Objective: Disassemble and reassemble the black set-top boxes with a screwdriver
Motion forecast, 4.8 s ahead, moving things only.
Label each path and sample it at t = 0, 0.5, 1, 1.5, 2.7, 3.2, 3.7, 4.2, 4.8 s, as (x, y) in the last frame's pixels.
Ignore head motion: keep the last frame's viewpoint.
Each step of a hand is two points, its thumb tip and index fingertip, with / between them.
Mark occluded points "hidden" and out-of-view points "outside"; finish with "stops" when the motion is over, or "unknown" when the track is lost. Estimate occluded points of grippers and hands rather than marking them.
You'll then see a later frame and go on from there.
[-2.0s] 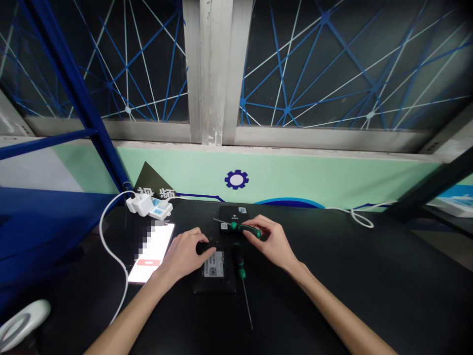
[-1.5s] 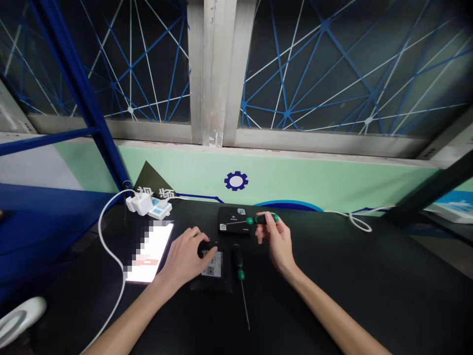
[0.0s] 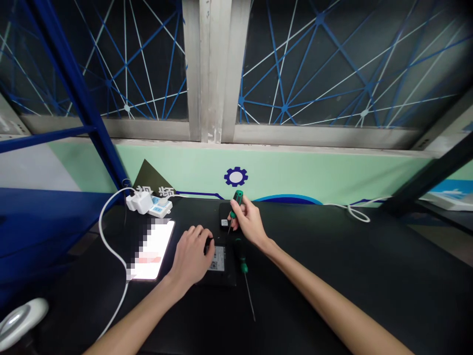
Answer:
green and black flathead screwdriver: (234, 210) (236, 212) (239, 211) (236, 214) (251, 211) (252, 229) (254, 254) stops
left hand: (209, 239)/(212, 241) (216, 244)/(216, 243) (214, 244)/(218, 241) (213, 244)/(218, 239) (214, 244)/(215, 243) (209, 239)/(206, 240) (212, 241)/(203, 241) stops
right hand: (231, 202)/(233, 208) (232, 217)/(231, 214) (235, 210)/(239, 215) (232, 211)/(233, 219) (247, 207)/(247, 214) (243, 210)/(246, 215) (241, 229)/(249, 234) (239, 231)/(248, 234) (236, 227)/(240, 228)

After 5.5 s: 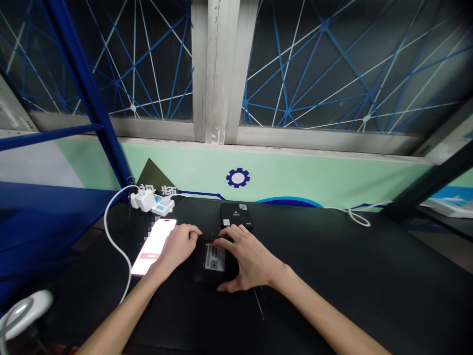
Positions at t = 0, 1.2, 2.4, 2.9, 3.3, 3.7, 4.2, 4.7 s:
black set-top box cover with white label: (215, 261) (235, 222) stops
green circuit board: hidden (213, 262) (213, 262) (214, 261) (215, 259) (221, 248) (230, 234) (235, 227)
right hand: (221, 294)/(213, 245) (232, 233)/(245, 223) (229, 253)/(230, 255) (229, 253)/(230, 254) (230, 255)/(229, 255) (230, 246)/(231, 248) (232, 235)/(233, 237) (234, 232)/(235, 233)

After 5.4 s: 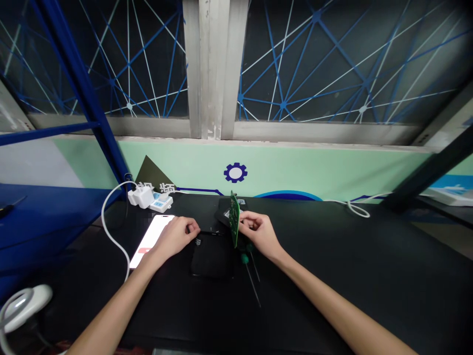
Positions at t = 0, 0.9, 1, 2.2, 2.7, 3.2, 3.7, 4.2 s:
green circuit board: (234, 219) (219, 239) (216, 243) (209, 256) stops
right hand: (232, 222)/(234, 224) (226, 240)/(228, 241) (227, 243)/(227, 243) (226, 253)/(227, 252) stops

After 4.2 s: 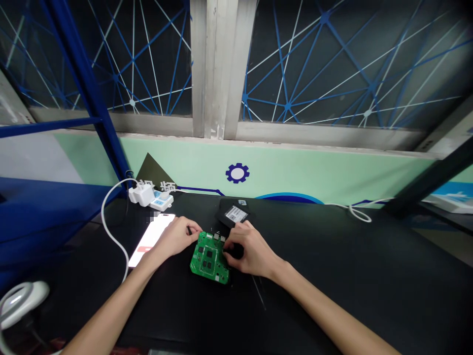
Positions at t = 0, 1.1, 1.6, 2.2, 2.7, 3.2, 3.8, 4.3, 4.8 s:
black set-top box cover with white label: (234, 216) (234, 216) (234, 218) (230, 223) (216, 252) (214, 259) stops
left hand: (200, 234)/(202, 237) (201, 233)/(201, 237) (200, 235)/(199, 239) (198, 231)/(198, 237) (203, 222)/(201, 232) (203, 225)/(189, 237) (203, 228)/(192, 239) (202, 228)/(198, 237) (201, 227)/(200, 235)
right hand: (228, 254)/(227, 254) (228, 237)/(227, 232) (232, 228)/(241, 207) (228, 238)/(236, 220) (219, 279)/(223, 248) (218, 291)/(222, 253) stops

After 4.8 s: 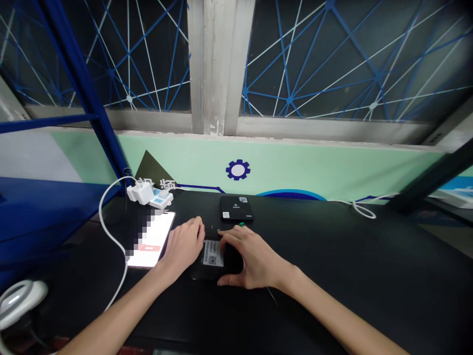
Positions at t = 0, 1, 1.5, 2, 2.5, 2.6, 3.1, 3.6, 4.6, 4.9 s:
green and black Phillips screwdriver: (271, 296) (271, 296) (271, 296) (271, 296) (251, 260) (251, 260) (248, 258) (254, 211) (248, 217) (243, 219)
left hand: (200, 225)/(200, 233) (200, 226)/(199, 232) (203, 226)/(200, 233) (203, 227)/(199, 233) (206, 229)/(200, 233) (207, 230)/(201, 235) (208, 234)/(200, 238) (207, 240)/(204, 235) stops
right hand: (219, 288)/(223, 253) (238, 235)/(236, 229) (237, 244)/(237, 233) (251, 231)/(250, 226) (244, 245)/(257, 249) (242, 250)/(259, 254) (247, 253)/(258, 259) (254, 207)/(254, 216) (244, 214)/(246, 214) (240, 218)/(243, 216)

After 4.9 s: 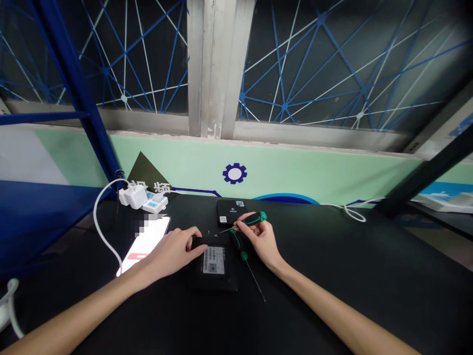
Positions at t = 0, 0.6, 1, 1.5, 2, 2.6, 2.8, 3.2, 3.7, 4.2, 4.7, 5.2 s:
left hand: (207, 246)/(201, 242) (204, 245)/(201, 242) (204, 246)/(201, 242) (205, 245)/(201, 241) (206, 245)/(201, 242) (205, 244)/(201, 242) (205, 244)/(201, 242) (204, 244)/(199, 242) (202, 238)/(199, 236) stops
right hand: (239, 222)/(242, 220) (236, 225)/(238, 226) (232, 229)/(233, 228) (231, 230)/(231, 227) (235, 225)/(236, 226) (236, 223)/(238, 226) (236, 224)/(238, 226) (237, 222)/(239, 226) (241, 222)/(245, 224) (240, 224)/(243, 228) stops

